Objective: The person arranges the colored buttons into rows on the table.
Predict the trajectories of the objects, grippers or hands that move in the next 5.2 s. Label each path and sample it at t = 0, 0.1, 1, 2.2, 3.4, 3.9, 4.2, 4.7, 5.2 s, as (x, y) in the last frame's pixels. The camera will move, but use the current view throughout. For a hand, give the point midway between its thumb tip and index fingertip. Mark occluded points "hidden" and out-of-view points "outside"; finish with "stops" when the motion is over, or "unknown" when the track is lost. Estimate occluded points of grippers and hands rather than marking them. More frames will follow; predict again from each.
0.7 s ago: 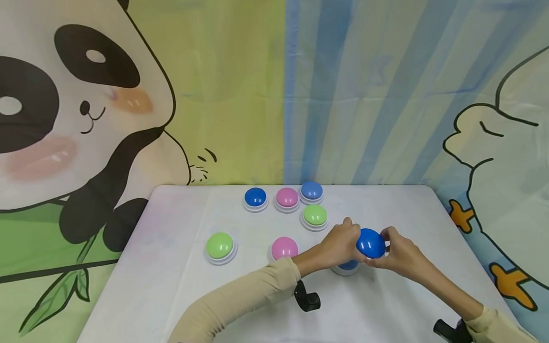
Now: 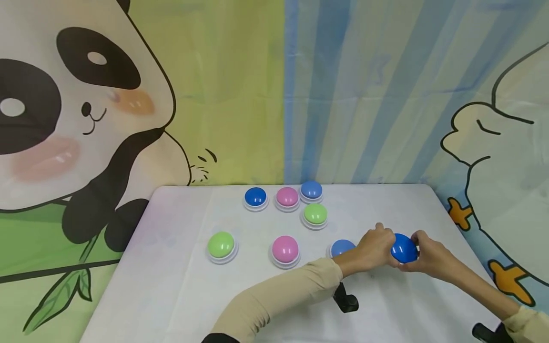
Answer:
dark blue button: (403, 249) (407, 248) (401, 252) (399, 253) (398, 253) (395, 254) stops
left hand: (397, 254) (400, 254) (394, 257) (394, 260) (393, 259) (389, 256) (369, 233) (306, 201) (287, 199)
right hand: (404, 258) (408, 257) (398, 259) (398, 260) (397, 257) (392, 253) (380, 236) (325, 214) (287, 202)

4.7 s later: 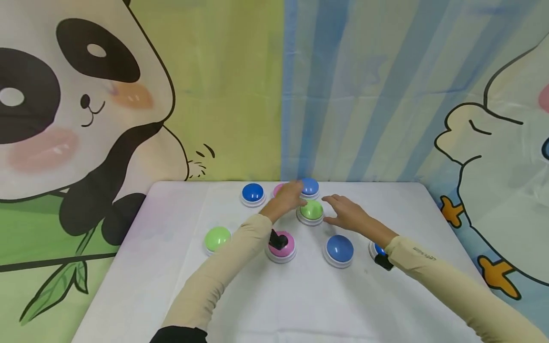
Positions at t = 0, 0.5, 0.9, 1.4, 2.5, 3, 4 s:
pink button: (280, 191) (285, 194) (285, 194) (287, 193) (282, 223) (283, 253) (223, 280)
left hand: (303, 197) (284, 196) (283, 197) (285, 195) (281, 223) (283, 256) (223, 283)
right hand: (321, 211) (285, 198) (283, 197) (285, 196) (279, 226) (283, 260) (223, 286)

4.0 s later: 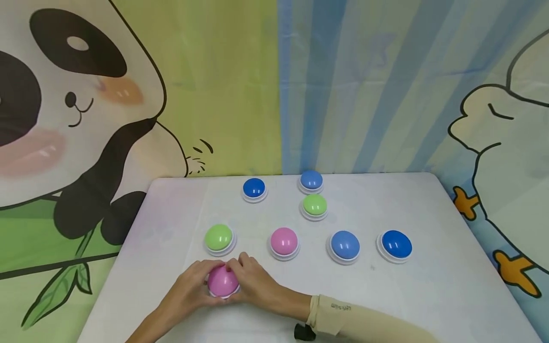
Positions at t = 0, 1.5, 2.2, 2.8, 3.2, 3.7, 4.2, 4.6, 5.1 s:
pink button: (223, 282) (210, 291) stops
left hand: (223, 285) (210, 291) (210, 294) (210, 292) (204, 277) (217, 239) (241, 192) (246, 192) (251, 193)
right hand: (223, 288) (215, 294) (215, 295) (215, 294) (227, 284) (232, 252) (253, 195) (257, 193) (256, 191)

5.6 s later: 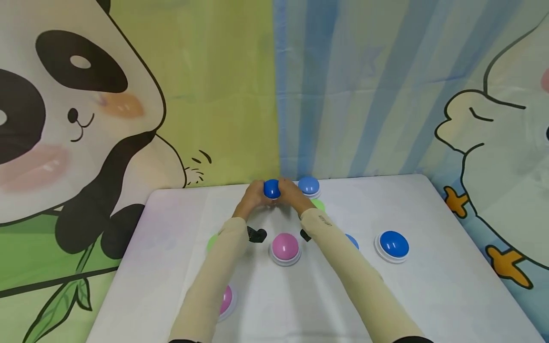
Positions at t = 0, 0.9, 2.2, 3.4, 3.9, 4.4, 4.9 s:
dark blue button: (272, 190) (277, 211) (283, 275) (287, 296) stops
left hand: (269, 198) (272, 215) (281, 281) (281, 302) stops
right hand: (272, 193) (279, 216) (284, 280) (291, 306) stops

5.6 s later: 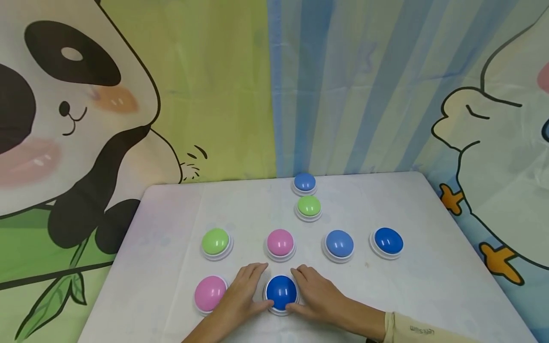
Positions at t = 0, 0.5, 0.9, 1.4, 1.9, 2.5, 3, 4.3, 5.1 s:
green button: (309, 208) (309, 208) (309, 208) (309, 208) (308, 206) (308, 206) (308, 206) (309, 236) (349, 240)
left hand: (269, 285) (276, 272) (287, 253) (297, 209) (306, 212) (305, 210) (304, 212) (306, 239) (343, 244)
right hand: (286, 291) (288, 281) (293, 260) (311, 209) (311, 214) (311, 214) (310, 213) (313, 243) (353, 248)

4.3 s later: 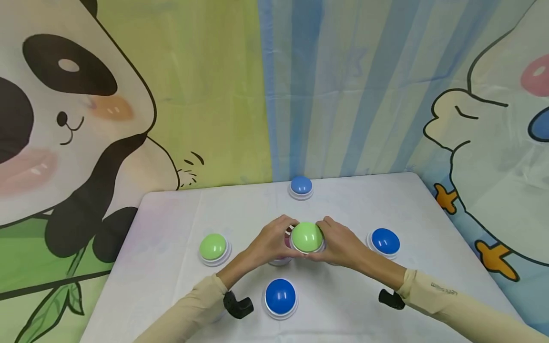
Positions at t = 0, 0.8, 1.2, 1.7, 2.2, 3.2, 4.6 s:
green button: (306, 238) (346, 240) (348, 267) (348, 282) stops
left hand: (303, 241) (340, 245) (342, 271) (342, 287) (342, 287) (343, 287) (292, 186)
right hand: (311, 245) (350, 248) (350, 274) (349, 289) (347, 290) (347, 289) (310, 192)

